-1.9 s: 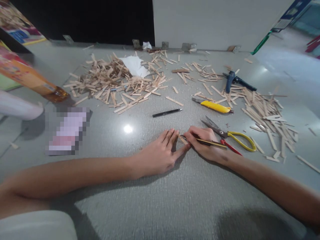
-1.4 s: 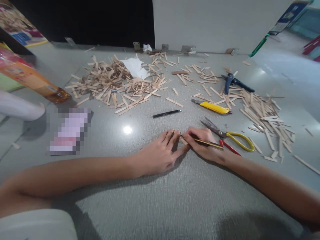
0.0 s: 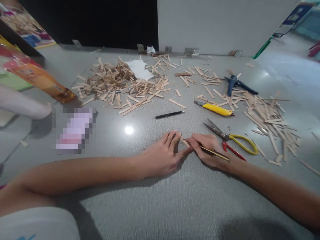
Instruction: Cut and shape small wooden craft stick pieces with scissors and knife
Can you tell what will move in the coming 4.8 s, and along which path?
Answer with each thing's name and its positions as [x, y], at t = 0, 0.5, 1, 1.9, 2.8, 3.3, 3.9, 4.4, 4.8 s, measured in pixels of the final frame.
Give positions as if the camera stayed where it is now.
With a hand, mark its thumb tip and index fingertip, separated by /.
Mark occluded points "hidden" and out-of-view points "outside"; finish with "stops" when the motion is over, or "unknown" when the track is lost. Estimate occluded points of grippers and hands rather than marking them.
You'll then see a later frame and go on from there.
slim yellow and black craft knife: [211, 151] [219, 148] [209, 145] [208, 145] [208, 151] [208, 153] [211, 148] [209, 146] [208, 146]
right hand: [187, 138]/[195, 150] [196, 132]/[195, 146] [187, 135]/[191, 145] [186, 136]/[192, 145] [188, 138]/[195, 149] [189, 140]/[196, 152] [189, 135]/[194, 147] stops

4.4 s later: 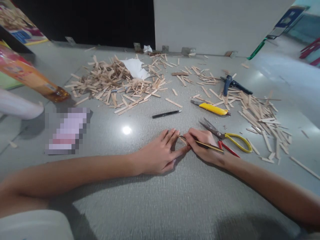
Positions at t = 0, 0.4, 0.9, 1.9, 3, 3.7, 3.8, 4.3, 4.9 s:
slim yellow and black craft knife: [206, 145] [205, 146] [203, 150] [210, 158] [223, 165] [209, 152] [209, 150] [200, 136] [195, 130]
left hand: [175, 162]/[189, 147] [175, 162]/[189, 147] [175, 161]/[188, 147] [174, 161]/[188, 147] [175, 158]/[191, 145] [175, 158]/[190, 146] [175, 158]/[190, 146] [176, 158]/[184, 141] [174, 146]/[177, 143]
right hand: [184, 133]/[192, 144] [184, 134]/[192, 145] [185, 138]/[193, 149] [186, 137]/[193, 148] [189, 132]/[197, 143] [188, 131]/[184, 130] [188, 130]/[184, 126] [195, 126]/[192, 106] [194, 122]/[192, 105]

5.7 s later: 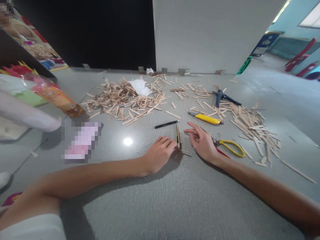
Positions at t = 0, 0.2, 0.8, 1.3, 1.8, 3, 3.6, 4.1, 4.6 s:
slim yellow and black craft knife: [178, 136] [178, 136] [178, 136] [178, 136] [178, 136] [178, 136] [178, 136] [178, 136] [191, 144]
small wooden craft stick: [182, 151] [181, 134] [181, 114] [193, 116] [208, 146] [207, 148] [185, 127] [181, 117] [183, 122]
scissors with red and yellow handles: [219, 143] [216, 147] [222, 147] [212, 152] [208, 165] [206, 164] [224, 139] [218, 137] [218, 137]
left hand: [174, 146]/[175, 151] [174, 137]/[174, 142] [174, 121]/[173, 127] [186, 120]/[186, 133] [196, 148]/[194, 162] [197, 152]/[195, 165] [176, 128]/[173, 138] [173, 119]/[171, 129] [175, 124]/[173, 133]
right hand: [190, 133]/[185, 123] [202, 133]/[201, 134] [228, 154]/[230, 155] [222, 162]/[197, 159] [213, 192]/[187, 164] [211, 192]/[187, 163] [221, 144]/[225, 147] [193, 156]/[183, 146] [197, 146]/[192, 144]

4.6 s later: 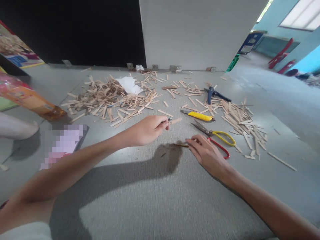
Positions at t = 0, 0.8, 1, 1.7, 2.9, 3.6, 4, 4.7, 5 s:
slim yellow and black craft knife: [183, 145] [180, 147] [175, 148] [175, 148] [175, 150] [173, 148] stops
small wooden craft stick: [174, 121] [173, 146] [173, 146] [173, 147] [173, 148] [171, 145] stops
left hand: [167, 124]/[165, 133] [169, 146]/[162, 155] [168, 146]/[163, 155] [167, 147]/[162, 156] [165, 148]/[162, 157] [163, 147]/[160, 158] [161, 147]/[161, 157] stops
right hand: [190, 145]/[185, 143] [187, 153]/[179, 147] [186, 154]/[179, 147] [191, 153]/[181, 148] [190, 152]/[185, 157] [188, 145]/[185, 150] [184, 141]/[184, 145] [185, 142]/[183, 146] [183, 140]/[182, 144]

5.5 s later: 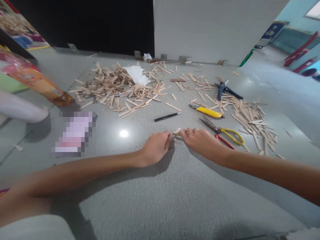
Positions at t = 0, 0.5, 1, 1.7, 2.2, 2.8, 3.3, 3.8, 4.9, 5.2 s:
slim yellow and black craft knife: [180, 136] [186, 134] [183, 137] [179, 139] [176, 137] [185, 134] [184, 138] [188, 135] [181, 137] [180, 138]
small wooden craft stick: [175, 132] [175, 128] [177, 132] [174, 131] [174, 130] [176, 123] [177, 127] [178, 130] [177, 126] [176, 127]
right hand: [191, 134]/[185, 135] [202, 136]/[198, 140] [203, 144]/[187, 135] [194, 140]/[189, 142] [186, 141]/[181, 149] [185, 136]/[189, 144] [180, 141]/[190, 149] [184, 139]/[195, 147] [176, 141]/[187, 149] [173, 142]/[185, 150]

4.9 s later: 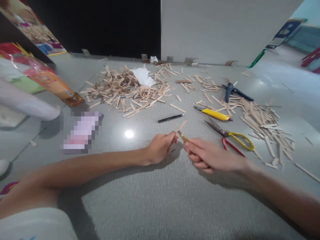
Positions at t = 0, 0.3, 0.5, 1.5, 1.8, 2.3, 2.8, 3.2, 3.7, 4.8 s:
slim yellow and black craft knife: [185, 139] [184, 140] [188, 140] [186, 138] [192, 124] [191, 137] [185, 141] [189, 139] [192, 127] [185, 134]
left hand: [172, 141]/[175, 145] [172, 141]/[173, 146] [174, 141]/[174, 146] [178, 138]/[174, 144] [175, 130]/[180, 132] [178, 136]/[175, 146] [176, 137]/[173, 147] [176, 139]/[171, 147] [177, 131]/[178, 135] [175, 132]/[176, 139]
right hand: [179, 142]/[191, 151] [177, 144]/[189, 153] [180, 146]/[193, 153] [180, 144]/[187, 152] [194, 131]/[194, 140] [189, 141]/[195, 152] [176, 147]/[184, 154] [181, 146]/[189, 151] [195, 133]/[197, 142] [183, 139]/[186, 149]

